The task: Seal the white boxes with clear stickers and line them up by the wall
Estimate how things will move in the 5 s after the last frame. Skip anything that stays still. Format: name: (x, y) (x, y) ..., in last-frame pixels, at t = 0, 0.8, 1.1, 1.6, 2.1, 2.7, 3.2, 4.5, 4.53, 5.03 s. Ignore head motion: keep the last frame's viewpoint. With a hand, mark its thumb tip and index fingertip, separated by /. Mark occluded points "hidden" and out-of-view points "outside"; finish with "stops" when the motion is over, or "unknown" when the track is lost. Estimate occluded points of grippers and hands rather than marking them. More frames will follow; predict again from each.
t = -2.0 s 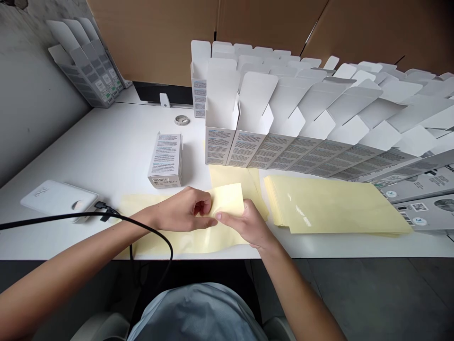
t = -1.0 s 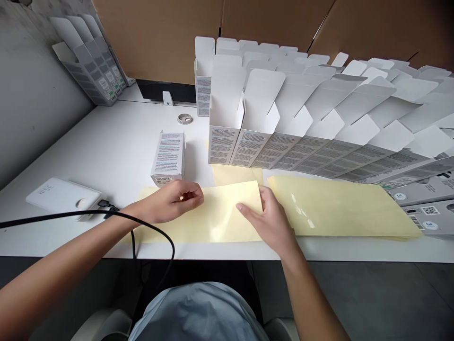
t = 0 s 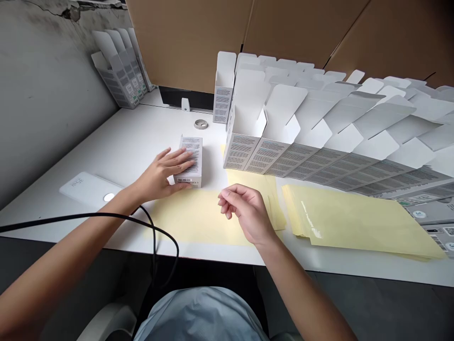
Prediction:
left hand: (192, 187)/(197, 163) (208, 176)/(208, 163) (208, 176)/(208, 163) (208, 175)/(207, 163) (208, 176)/(207, 163) stops
right hand: (222, 192)/(221, 201) (208, 169)/(210, 175) (207, 169)/(209, 176) (206, 170)/(208, 177) (205, 170)/(209, 178) (207, 172)/(211, 169) (200, 172)/(205, 170) (202, 173)/(207, 167) (202, 173)/(207, 166) (204, 167)/(207, 164)

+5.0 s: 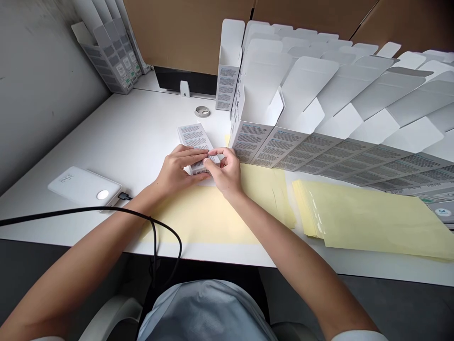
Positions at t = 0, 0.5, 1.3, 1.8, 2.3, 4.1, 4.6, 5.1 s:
white printed box: (198, 149) (198, 149) (198, 149) (195, 149) (215, 87) (224, 84) stops
white printed box: (104, 60) (104, 60) (104, 60) (104, 60) (104, 60) (104, 56) (155, 115) (199, 172)
left hand: (213, 174)/(213, 158) (207, 169)/(208, 148) (209, 173)/(210, 150) (199, 150)/(198, 153) (218, 102)/(214, 85) (112, 61)/(110, 58) (155, 87)/(152, 90) (213, 142)/(213, 145)
right hand: (207, 160)/(210, 156) (199, 160)/(209, 156) (201, 164)/(210, 154) (214, 164)/(209, 161) (234, 185)/(228, 179) unknown

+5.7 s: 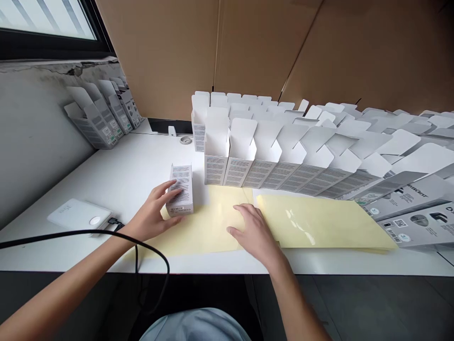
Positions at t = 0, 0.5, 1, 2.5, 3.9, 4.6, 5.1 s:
white printed box: (180, 189) (178, 182) (178, 180) stops
left hand: (181, 214)/(184, 186) (178, 199)/(179, 180) (203, 254)/(207, 224) (221, 242)/(224, 242) (189, 233)/(207, 232) (181, 198)/(183, 180) (183, 193)/(185, 180)
right hand: (232, 226)/(231, 209) (230, 234)/(225, 202) (249, 240)/(253, 223) (222, 237)/(219, 230) (218, 224)/(211, 236) (193, 196)/(192, 202) (181, 187)/(185, 193)

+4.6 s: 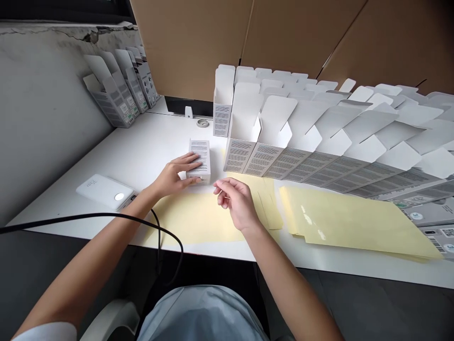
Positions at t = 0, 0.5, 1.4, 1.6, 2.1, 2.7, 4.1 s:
right hand: (218, 181)/(216, 187) (203, 171)/(206, 177) (202, 172)/(204, 178) (202, 172)/(203, 179) (203, 173)/(209, 173) (201, 173)/(205, 170) (194, 167)/(207, 156)

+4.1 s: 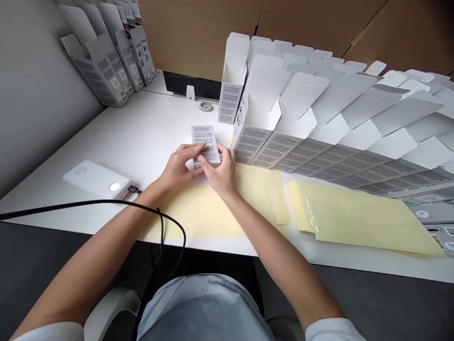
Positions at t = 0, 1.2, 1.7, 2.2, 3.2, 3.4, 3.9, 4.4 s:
white printed box: (206, 148) (204, 150) (205, 149) (204, 151) (231, 98) stops
white printed box: (96, 72) (96, 72) (96, 72) (96, 72) (96, 72) (96, 72) (54, 75) (132, 131)
left hand: (208, 168)/(209, 145) (206, 164)/(205, 136) (199, 171)/(206, 137) (205, 145)/(202, 153) (217, 110)/(213, 105) (146, 83)/(138, 85) (64, 80)/(52, 86) (135, 102)/(126, 105)
right hand: (199, 156)/(213, 144) (213, 159)/(211, 142) (209, 160)/(211, 141) (211, 156)/(206, 162) (233, 178)/(228, 170) (233, 178)/(228, 170) (232, 178)/(226, 173) (243, 180)/(237, 178)

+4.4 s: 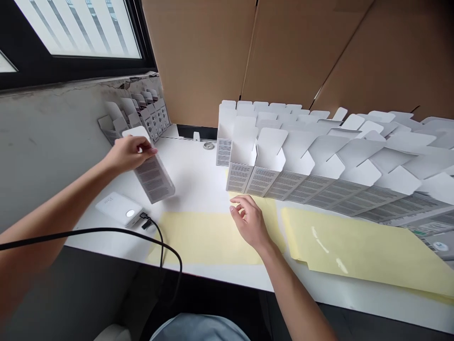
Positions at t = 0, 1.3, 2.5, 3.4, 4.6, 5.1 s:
white printed box: (151, 172) (204, 188) (204, 188) (204, 188) (202, 183) (202, 184)
left hand: (155, 152)/(149, 154) (225, 250)/(228, 240) (237, 255)/(235, 263) (217, 237)/(224, 240) (208, 203)/(211, 188) (208, 204)/(211, 188)
right hand: (233, 207)/(229, 205) (263, 252)/(263, 242) (238, 260)/(230, 267) (236, 230)/(230, 243) (207, 195)/(209, 202) (207, 196)/(209, 203)

